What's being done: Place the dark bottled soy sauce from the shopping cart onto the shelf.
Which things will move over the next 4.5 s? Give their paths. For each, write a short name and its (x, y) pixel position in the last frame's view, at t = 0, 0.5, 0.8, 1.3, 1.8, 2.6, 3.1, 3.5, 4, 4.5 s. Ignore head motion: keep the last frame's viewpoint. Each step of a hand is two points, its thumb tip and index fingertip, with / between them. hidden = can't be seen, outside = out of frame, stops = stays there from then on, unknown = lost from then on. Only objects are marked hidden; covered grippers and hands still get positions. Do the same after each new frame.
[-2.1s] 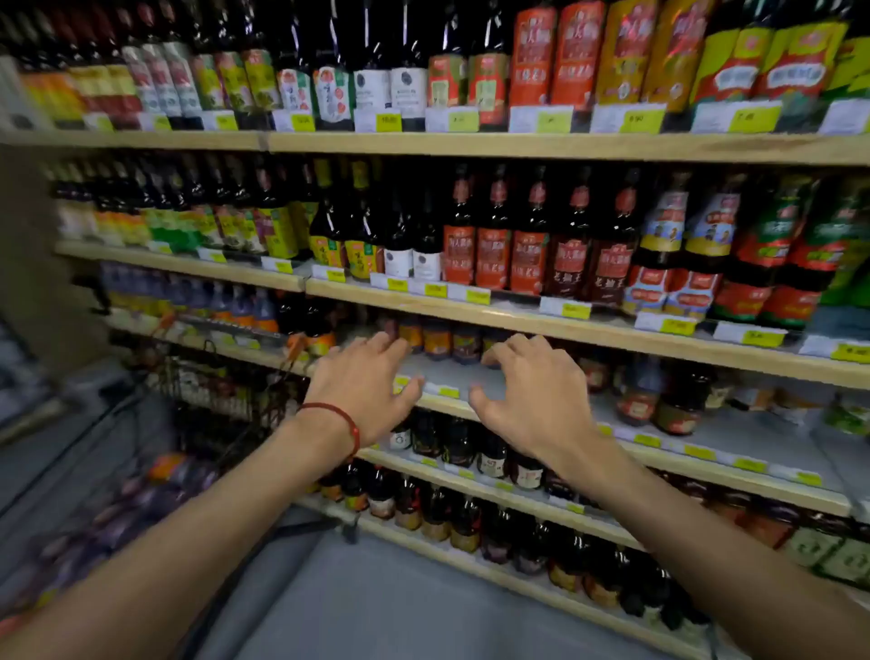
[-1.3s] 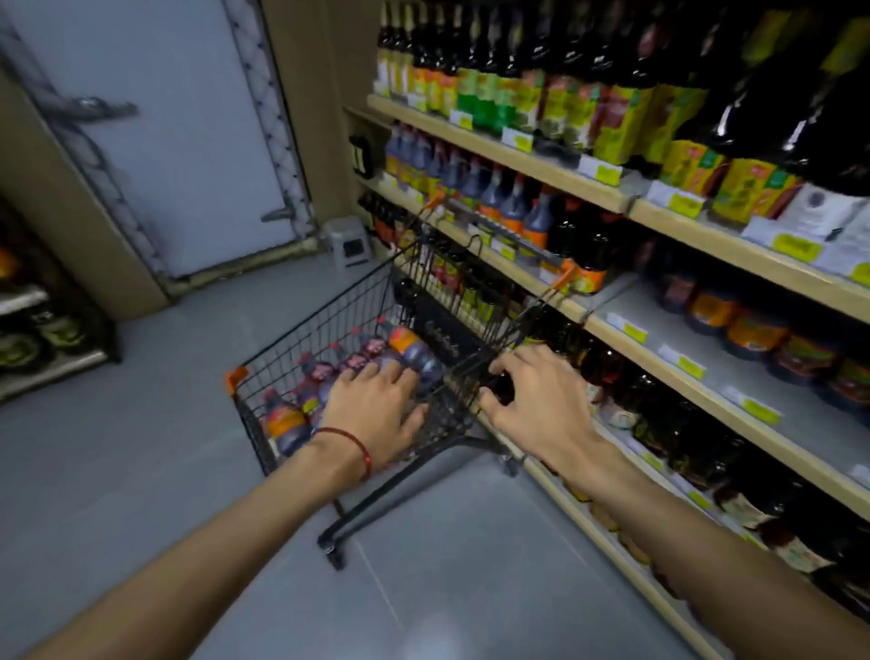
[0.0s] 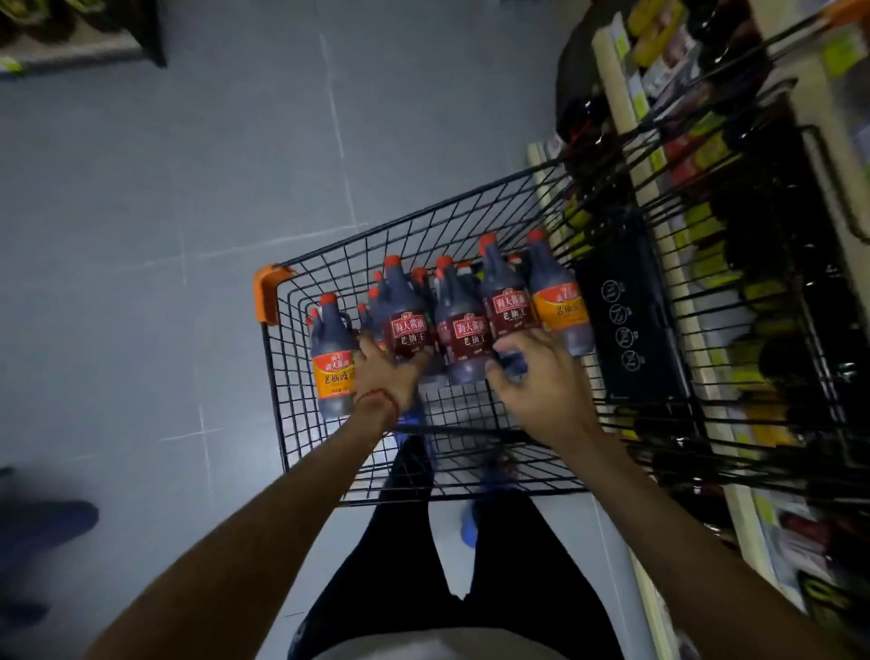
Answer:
soy sauce bottle with maroon label: (406, 324) (403, 322) (384, 340) (370, 343) (371, 343) (379, 338) (377, 342) (423, 378) (649, 594) outside
soy sauce bottle with maroon label: (461, 324) (461, 324) (461, 320) (460, 324) (455, 326) (442, 331) (467, 351) (522, 391) (762, 612) outside
left hand: (428, 353)/(369, 335) (437, 331)/(384, 329) (410, 345)/(361, 340) (394, 347)/(348, 344) (396, 356)/(356, 345) (400, 355)/(358, 341) (399, 366)/(375, 349) (452, 420)/(411, 362) outside/(623, 538) outside
right hand: (495, 365)/(501, 355) (488, 345)/(495, 335) (463, 342)/(482, 315) (443, 351)/(478, 318) (445, 357)/(476, 310) (421, 373)/(461, 311) (431, 389)/(468, 345) (482, 446)/(527, 396) outside outside

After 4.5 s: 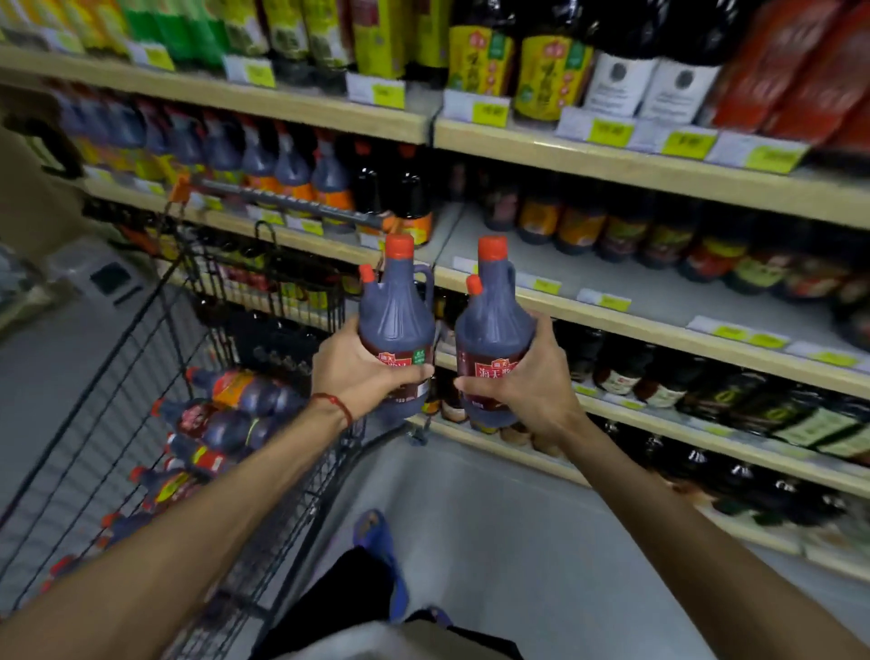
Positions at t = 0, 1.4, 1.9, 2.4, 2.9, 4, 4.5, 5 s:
soy sauce bottle with maroon label: (397, 331) (463, 206) (470, 209) (472, 201) (472, 201) hidden hidden hidden
soy sauce bottle with maroon label: (492, 335) (529, 239) (534, 237) (520, 246) (496, 253) (477, 220) (470, 217) (453, 215)
left hand: (430, 364)/(392, 331) (485, 232)/(455, 191) (487, 233)/(460, 206) (456, 259)/(461, 233) (489, 295)/(480, 231) (463, 244)/(457, 201) (462, 247)/(444, 219) (446, 238)/(431, 217)
right hand: (457, 384)/(510, 323) (498, 265)/(546, 219) (502, 261)/(548, 220) (491, 272)/(535, 235) (496, 275)/(511, 233) (460, 246)/(491, 206) (466, 245)/(485, 222) (448, 236)/(469, 217)

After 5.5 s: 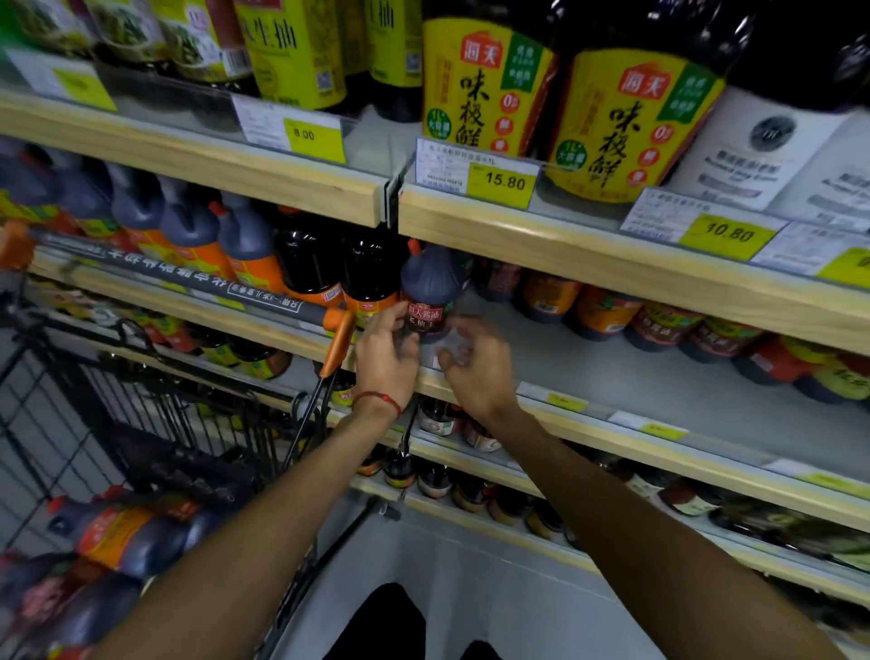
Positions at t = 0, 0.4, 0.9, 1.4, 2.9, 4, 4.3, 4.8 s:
soy sauce bottle with maroon label: (61, 599) (61, 599) (61, 599) (61, 599) (46, 594) outside outside outside
soy sauce bottle with orange label: (122, 535) (122, 535) (122, 535) (122, 535) (107, 530) (121, 553) (116, 550) (135, 566)
left hand: (412, 338)/(404, 306) (394, 420)/(380, 396) outside/(128, 659) outside (78, 575)/(24, 624) (70, 648)/outside (42, 648)/outside outside
right hand: (443, 349)/(451, 321) (435, 426)/(450, 400) outside/(243, 589) outside (95, 566)/(103, 519) (99, 602)/(105, 536) (83, 617)/(107, 540) outside/(134, 571)

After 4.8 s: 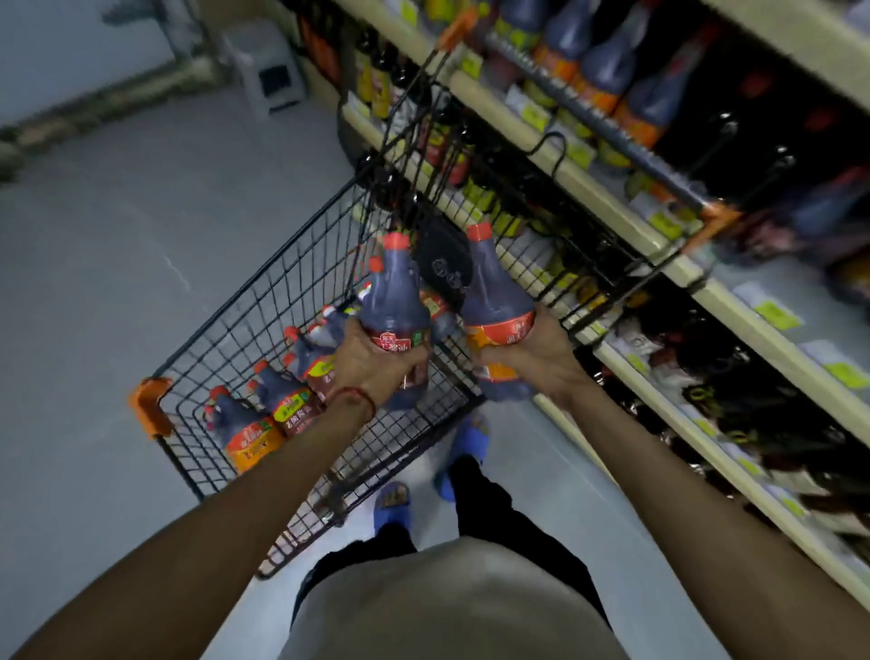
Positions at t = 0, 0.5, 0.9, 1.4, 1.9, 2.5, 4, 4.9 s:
soy sauce bottle with maroon label: (397, 324) (611, 385) (831, 526) outside outside outside outside outside
soy sauce bottle with orange label: (498, 317) (699, 421) outside outside outside outside outside outside
left hand: (431, 347)/(377, 320) (649, 429)/(568, 357) (860, 587)/(767, 471) outside/(816, 422) outside/(867, 312) outside outside outside
right hand: (474, 359)/(504, 319) (654, 457)/(708, 414) (856, 588)/outside outside outside outside outside outside

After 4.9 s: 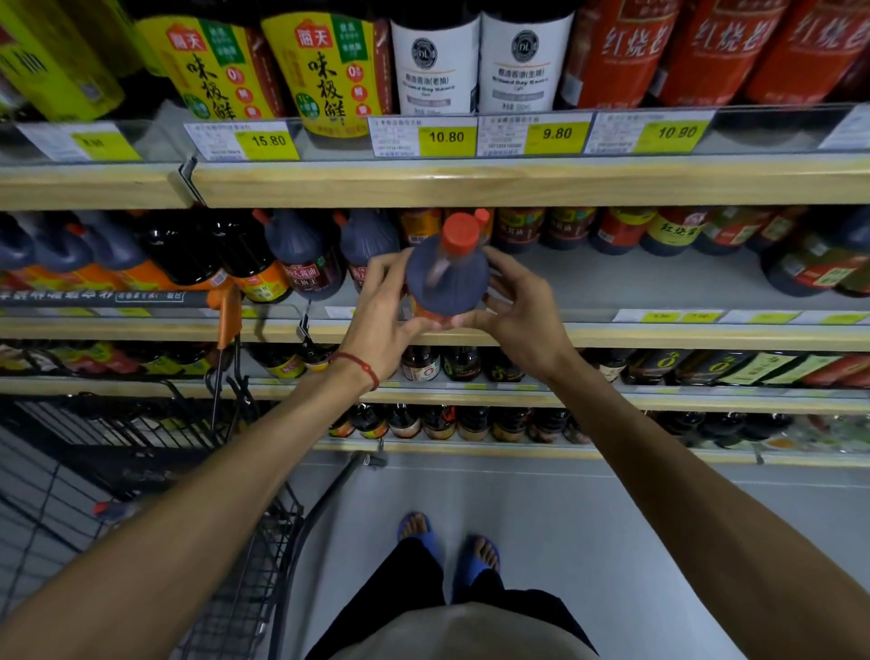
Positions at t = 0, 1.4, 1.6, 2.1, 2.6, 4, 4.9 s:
soy sauce bottle with orange label: (447, 275) (431, 259) (430, 257) (427, 249) (425, 245) (425, 240) (413, 247)
left hand: (444, 321)/(422, 252) (384, 290)/(382, 267) (363, 301)/(360, 281) (361, 283)/(340, 261) (353, 282)/(344, 260) (418, 274)/(402, 258) (376, 328)/(365, 307)
right hand: (454, 326)/(472, 260) (438, 296)/(444, 280) (420, 299)/(430, 285) (387, 291)/(399, 275) (377, 280)/(391, 258) (438, 275)/(453, 255) (409, 336)/(413, 317)

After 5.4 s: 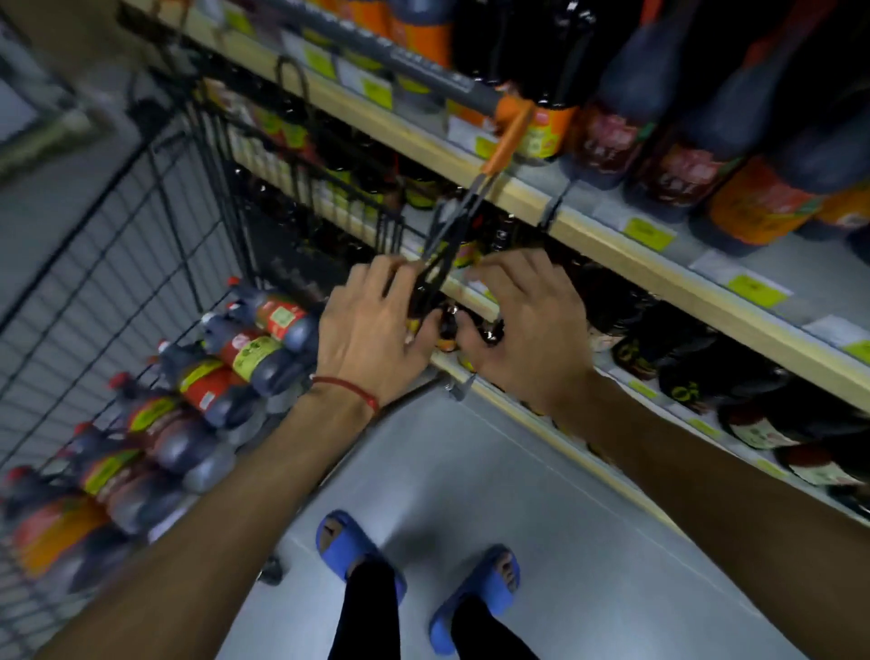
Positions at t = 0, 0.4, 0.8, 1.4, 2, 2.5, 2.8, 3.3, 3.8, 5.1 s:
soy sauce bottle with orange label: (61, 533) (61, 533) (61, 533) (61, 533) (60, 524) outside outside outside outside (147, 527)
soy sauce bottle with yellow and brown label: (122, 479) (122, 479) (122, 479) (122, 479) (122, 479) (113, 474) (124, 472) (126, 480) (123, 488) (339, 535)
left hand: (433, 311)/(413, 271) (166, 379)/(137, 345) outside (49, 516)/outside (85, 513)/(45, 546) outside outside outside outside (151, 644)/(132, 527)
right hand: (468, 310)/(479, 277) (209, 362)/(224, 326) (53, 435)/(72, 396) (55, 457)/(66, 435) (79, 476)/(83, 457) (101, 500)/(111, 460) (96, 509)/(120, 446) (97, 540)/(122, 458) (89, 546)/(109, 467) outside/(338, 555)

